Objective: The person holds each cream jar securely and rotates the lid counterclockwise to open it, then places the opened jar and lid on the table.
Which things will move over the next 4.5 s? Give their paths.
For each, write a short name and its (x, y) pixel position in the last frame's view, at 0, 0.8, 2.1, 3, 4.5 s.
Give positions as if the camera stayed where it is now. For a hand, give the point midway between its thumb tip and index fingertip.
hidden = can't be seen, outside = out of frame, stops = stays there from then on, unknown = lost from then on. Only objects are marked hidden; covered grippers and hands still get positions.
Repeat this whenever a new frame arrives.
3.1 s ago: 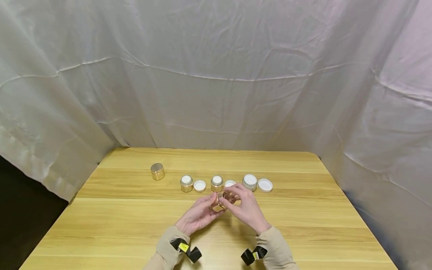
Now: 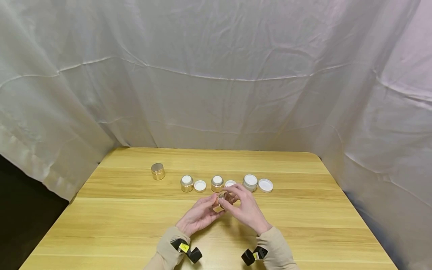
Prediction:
gold lid with white lining: (225, 199) (226, 200) (226, 201) (230, 201) (235, 202)
right hand: (222, 195) (223, 195) (221, 201) (229, 201) (235, 203)

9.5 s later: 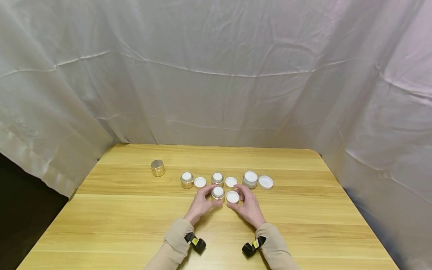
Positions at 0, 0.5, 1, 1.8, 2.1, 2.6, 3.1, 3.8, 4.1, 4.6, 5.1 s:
left hand: (222, 195) (222, 195) (222, 195) (215, 197) (211, 197) (207, 190) (193, 177) (164, 176) (163, 178) (160, 173) (159, 169)

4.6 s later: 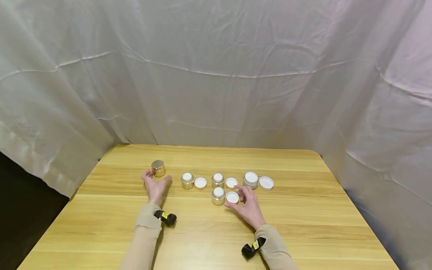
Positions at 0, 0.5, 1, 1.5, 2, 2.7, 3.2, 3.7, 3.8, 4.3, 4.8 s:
gold cream jar with lid: (158, 168) (158, 168) (158, 167) (157, 168) (155, 166) (157, 163) (169, 165) (189, 167) (195, 170) (207, 178) (213, 184)
left hand: (161, 173) (159, 169) (160, 168) (160, 169) (161, 167) (159, 159) (168, 162) (186, 162) (190, 163) (205, 173) (212, 179)
right hand: (231, 196) (231, 195) (231, 195) (231, 195) (231, 195) (232, 195) (232, 194) (233, 193) (233, 192) (237, 189) (229, 180)

